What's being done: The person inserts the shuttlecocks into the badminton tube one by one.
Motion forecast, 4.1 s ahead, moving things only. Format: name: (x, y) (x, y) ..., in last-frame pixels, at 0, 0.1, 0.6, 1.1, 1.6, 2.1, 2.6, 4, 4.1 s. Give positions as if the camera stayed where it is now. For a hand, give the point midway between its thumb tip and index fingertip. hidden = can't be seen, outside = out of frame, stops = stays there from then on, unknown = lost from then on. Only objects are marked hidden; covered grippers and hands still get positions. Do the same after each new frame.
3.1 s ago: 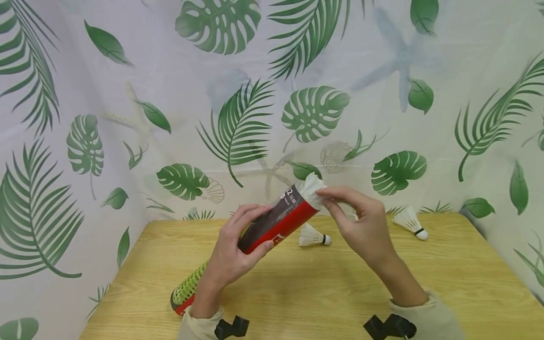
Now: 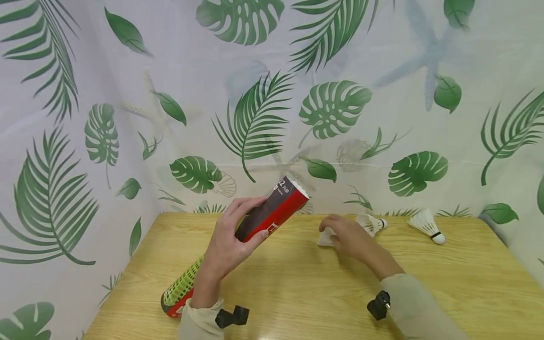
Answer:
red and green shuttlecock tube: (235, 246) (236, 246) (237, 247) (237, 247) (240, 247) (242, 247) (246, 249) (265, 254) (266, 254)
white feather shuttlecock: (328, 238) (331, 243) (340, 251) (354, 238) (371, 218) (386, 203) (393, 200) (366, 204) (361, 204)
left hand: (276, 211) (277, 212) (278, 212) (279, 212) (281, 213) (284, 214) (288, 216) (309, 227) (310, 227)
right hand: (331, 229) (330, 228) (340, 232) (358, 225) (382, 209) (399, 199) (407, 198) (381, 205) (377, 207)

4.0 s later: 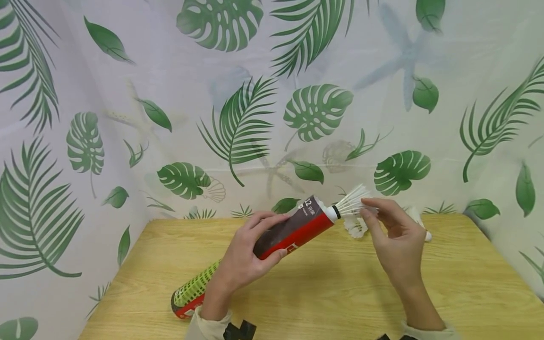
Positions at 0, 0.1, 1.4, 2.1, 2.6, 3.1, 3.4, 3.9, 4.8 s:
red and green shuttlecock tube: (252, 257) (253, 257) (256, 257) (252, 256) (241, 255) stops
white feather shuttlecock: (350, 204) (346, 205) (332, 208) hidden hidden hidden hidden hidden hidden
white feather shuttlecock: (355, 226) (355, 226) (355, 226) (355, 226) (355, 226) (353, 225) (354, 228) (346, 224) (349, 214)
left hand: (295, 228) (297, 229) (301, 232) (295, 229) (284, 224) stops
right hand: (365, 205) (360, 207) (340, 217) (347, 209) (361, 215) (359, 222) (359, 223) (356, 224) (362, 211)

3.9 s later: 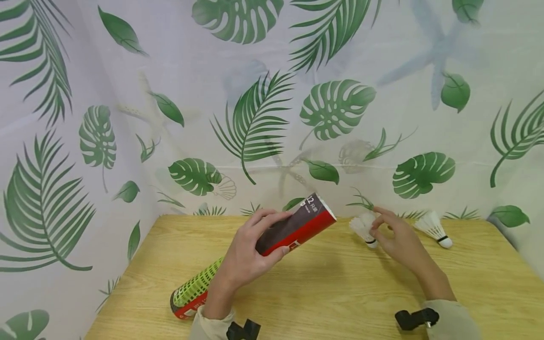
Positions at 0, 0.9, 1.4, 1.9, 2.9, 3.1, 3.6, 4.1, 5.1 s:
red and green shuttlecock tube: (253, 256) (255, 257) (255, 257) (257, 257) (258, 258) (259, 259) (261, 259) stops
white feather shuttlecock: (366, 230) (372, 220) (372, 231) (375, 215) (362, 208) (360, 209) (350, 211) (348, 213) (352, 217)
left hand: (297, 227) (300, 227) (300, 228) (303, 229) (305, 230) (306, 230) (309, 232) (310, 232) (313, 236)
right hand: (371, 227) (380, 215) (375, 217) (385, 206) (379, 205) (375, 206) (361, 212) (357, 214) (352, 218)

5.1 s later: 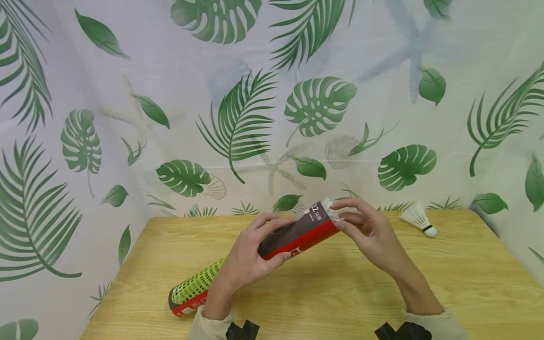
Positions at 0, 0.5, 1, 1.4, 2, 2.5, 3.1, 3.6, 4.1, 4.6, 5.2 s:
white feather shuttlecock: (419, 219) (419, 219) (419, 219) (419, 219) (419, 219) (407, 218) (419, 234) (408, 233) (401, 224) (418, 219) (376, 207)
left hand: (300, 231) (300, 233) (300, 233) (294, 228) stops
right hand: (338, 212) (335, 215) (331, 216) (359, 205) (395, 212) (409, 215) (415, 221) (408, 215) (405, 210) (411, 203) (398, 192)

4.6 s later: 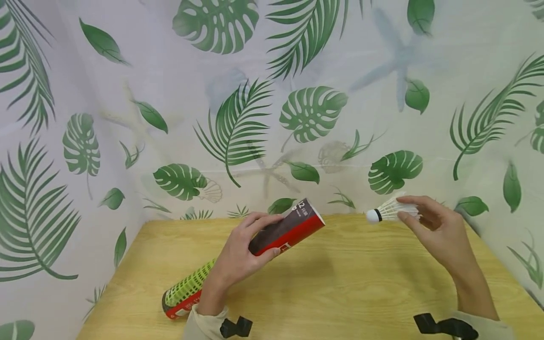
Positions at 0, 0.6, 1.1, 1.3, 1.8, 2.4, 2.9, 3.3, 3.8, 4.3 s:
white feather shuttlecock: (392, 210) (367, 195) (356, 199) (351, 200) (338, 200) (325, 203) (324, 203) (325, 205) (329, 207) hidden
left hand: (290, 227) (286, 227) (290, 229) (290, 230) (292, 230) (293, 232) (294, 232) (295, 233) (298, 234) (299, 235)
right hand: (398, 205) (386, 194) (372, 199) (365, 201) (349, 205) (331, 213) (331, 213) (331, 216) (331, 218) (333, 221)

